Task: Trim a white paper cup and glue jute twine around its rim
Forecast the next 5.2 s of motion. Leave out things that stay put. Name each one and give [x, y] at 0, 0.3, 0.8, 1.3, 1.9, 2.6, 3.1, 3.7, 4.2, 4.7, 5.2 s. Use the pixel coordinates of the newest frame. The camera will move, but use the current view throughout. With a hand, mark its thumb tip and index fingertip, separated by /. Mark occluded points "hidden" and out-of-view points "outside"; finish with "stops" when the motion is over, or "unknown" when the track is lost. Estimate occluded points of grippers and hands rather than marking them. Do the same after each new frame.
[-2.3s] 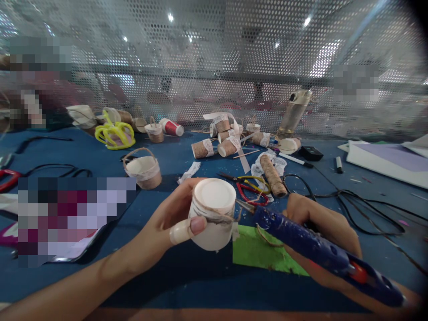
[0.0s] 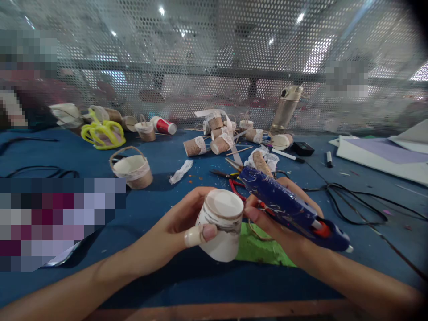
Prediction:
blue hot glue gun: [290, 206] [285, 209] [282, 212] [284, 213] [285, 212] [281, 221] [274, 226] [276, 219] [280, 212] [270, 231] [276, 217]
jute twine strand: [251, 224] [250, 224] [239, 218] [239, 218] [239, 218] [236, 220] [231, 221] [233, 217] [236, 215] [228, 222] [234, 217]
left hand: [217, 228]/[228, 200] [218, 228]/[231, 200] [226, 238]/[233, 207] [227, 238]/[234, 206] [228, 239]/[234, 207] [231, 237]/[236, 213] [233, 239]/[236, 214] [230, 236]/[236, 208] [231, 235]/[235, 207] [236, 239]/[234, 207] [223, 233]/[230, 204]
right hand: [244, 212]/[257, 205] [244, 217]/[256, 207] [241, 218]/[254, 209] [240, 215]/[253, 206] [239, 214]/[252, 210] [242, 224]/[250, 215] [239, 226]/[246, 216] [237, 224]/[246, 213] [241, 220]/[245, 207] [237, 236]/[242, 220] [239, 222]/[248, 211]

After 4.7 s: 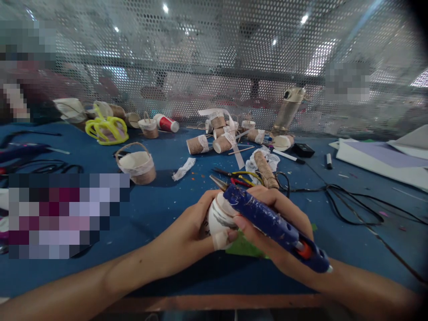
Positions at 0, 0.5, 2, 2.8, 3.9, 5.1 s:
white paper cup: [221, 218] [218, 219] [212, 212] [206, 208] [205, 205] [207, 203]
blue hot glue gun: [272, 225] [279, 211] [287, 219] [299, 249] [297, 252] [299, 249]
jute twine strand: [232, 216] [238, 211] [251, 224] [237, 194] stops
left hand: [240, 232]/[237, 203] [228, 226]/[234, 199] [220, 220]/[223, 189] [214, 223]/[210, 185] [215, 224]/[208, 184] [212, 222]/[209, 181]
right hand: [240, 230]/[246, 214] [243, 216]/[253, 205] [254, 216]/[266, 217] [265, 230]/[282, 241] [268, 233]/[287, 241] [269, 227]/[287, 237]

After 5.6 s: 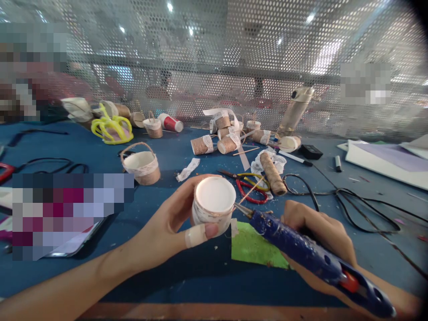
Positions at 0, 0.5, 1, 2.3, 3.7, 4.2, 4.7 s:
white paper cup: [213, 207] [224, 218] [227, 221] [229, 227] [230, 226] [231, 226] [226, 222]
blue hot glue gun: [314, 257] [300, 216] [287, 216] [306, 209] [302, 202] [300, 200] [300, 207]
jute twine strand: [247, 195] [259, 221] [249, 219] [262, 223] stops
left hand: [218, 227]/[219, 182] [232, 234]/[233, 193] [234, 225]/[237, 196] [234, 232]/[233, 201] [236, 237]/[231, 205] [236, 238]/[231, 207] [236, 223]/[234, 182]
right hand: [279, 232]/[301, 245] [259, 225]/[275, 211] [251, 227]/[264, 212] [262, 214]/[273, 206] [261, 213]/[270, 208] [260, 213]/[268, 210] [259, 217]/[270, 208]

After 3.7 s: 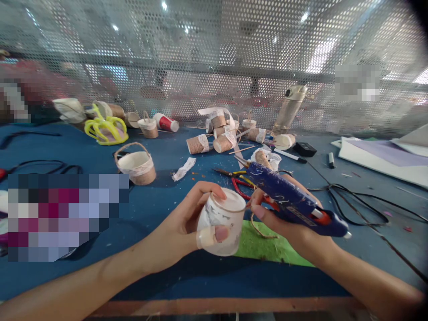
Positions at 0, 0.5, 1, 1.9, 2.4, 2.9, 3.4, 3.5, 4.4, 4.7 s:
white paper cup: [222, 222] [223, 222] [219, 219] [208, 215] [199, 207] [199, 207] [206, 211] [205, 211] [204, 205] [204, 203]
blue hot glue gun: [292, 197] [289, 196] [289, 202] [290, 135] [355, 249] [326, 242] [307, 235] [303, 236] [305, 245] [306, 247]
jute twine strand: [253, 215] [253, 215] [252, 217] [246, 172] [247, 223] [243, 223] [247, 224] [248, 225] [252, 199] [252, 197]
roll of jute twine: [263, 159] [263, 159] [263, 159] [270, 174] [272, 177] stops
left hand: [228, 233]/[224, 202] [228, 234]/[223, 204] [228, 219]/[227, 179] [212, 219]/[217, 179] [200, 215]/[211, 179] [199, 213]/[212, 186] [206, 216]/[217, 190] [206, 216]/[214, 189] [211, 220]/[205, 180] [213, 220]/[205, 180]
right hand: [253, 209]/[262, 204] [252, 209]/[259, 206] [251, 213]/[261, 204] [261, 148]/[269, 145] [290, 240]/[301, 244] [280, 221]/[295, 231] [271, 217]/[287, 230] [272, 222]/[289, 230] [272, 225]/[291, 234] [273, 226]/[292, 235]

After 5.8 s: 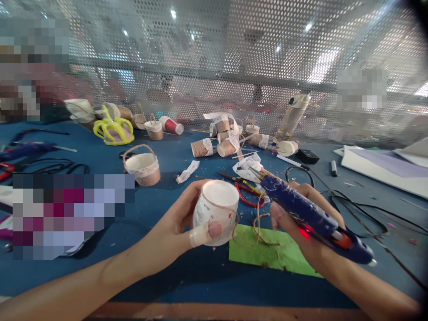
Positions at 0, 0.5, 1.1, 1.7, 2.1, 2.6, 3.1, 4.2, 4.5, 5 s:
white paper cup: [216, 212] [226, 213] [228, 219] [229, 221] [229, 221] [228, 219] [228, 221] [215, 213] [214, 211] [212, 208]
blue hot glue gun: [309, 214] [282, 217] [290, 210] [293, 208] [293, 208] [286, 206] [286, 219] [299, 226] [301, 242] [302, 254]
jute twine strand: [258, 214] [246, 219] [257, 227] [257, 227] [256, 227] [253, 225] [247, 218] [257, 226] [254, 227] [258, 201]
left hand: [223, 224]/[222, 191] [235, 226]/[231, 194] [234, 228]/[235, 199] [235, 232]/[237, 201] [236, 232]/[237, 202] [237, 230]/[235, 201] [241, 229]/[240, 203] [224, 217]/[228, 206] [229, 224]/[225, 195] [225, 228]/[218, 193]
right hand: [272, 210]/[283, 215] [250, 225]/[260, 216] [254, 217]/[264, 210] [255, 217]/[268, 210] [255, 215]/[263, 212] [254, 214]/[262, 210] [253, 223]/[262, 216] [264, 223]/[279, 228] [268, 238]/[285, 239] [269, 232]/[288, 244]

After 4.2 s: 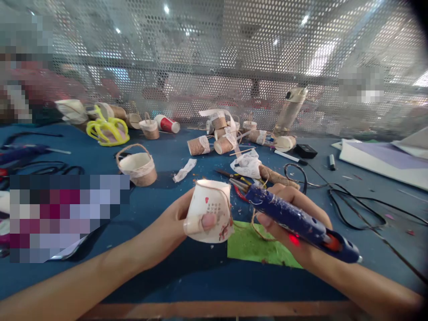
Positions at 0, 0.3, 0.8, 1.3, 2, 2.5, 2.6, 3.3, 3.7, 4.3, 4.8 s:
white paper cup: [210, 211] [209, 210] [207, 206] [205, 205] [204, 206] [204, 208] [205, 208] [215, 209] [222, 211] [222, 215] [225, 218]
blue hot glue gun: [296, 221] [297, 238] [299, 250] [299, 251] [302, 248] [305, 246] [306, 248] [288, 216] [282, 213] [293, 210] [292, 206]
jute twine strand: [253, 223] [250, 224] [254, 198] [253, 199] [252, 199] [252, 199] [252, 199] [251, 218] [246, 215] [251, 217] [254, 218]
left hand: [218, 216]/[224, 204] [223, 222]/[220, 193] [220, 226]/[214, 191] [218, 223]/[209, 183] [215, 225]/[209, 184] [213, 230]/[213, 190] [213, 230]/[212, 190] [229, 226]/[223, 194] [235, 228]/[230, 194] [236, 230]/[231, 197] [237, 236]/[235, 200]
right hand: [260, 219]/[275, 224] [264, 234]/[281, 235] [265, 228]/[284, 240] [265, 227]/[289, 240] [267, 224]/[289, 237] [269, 223]/[292, 237] [269, 227]/[292, 239] [250, 227]/[263, 216] [246, 225]/[259, 212] [252, 214]/[264, 207] [252, 210]/[262, 202]

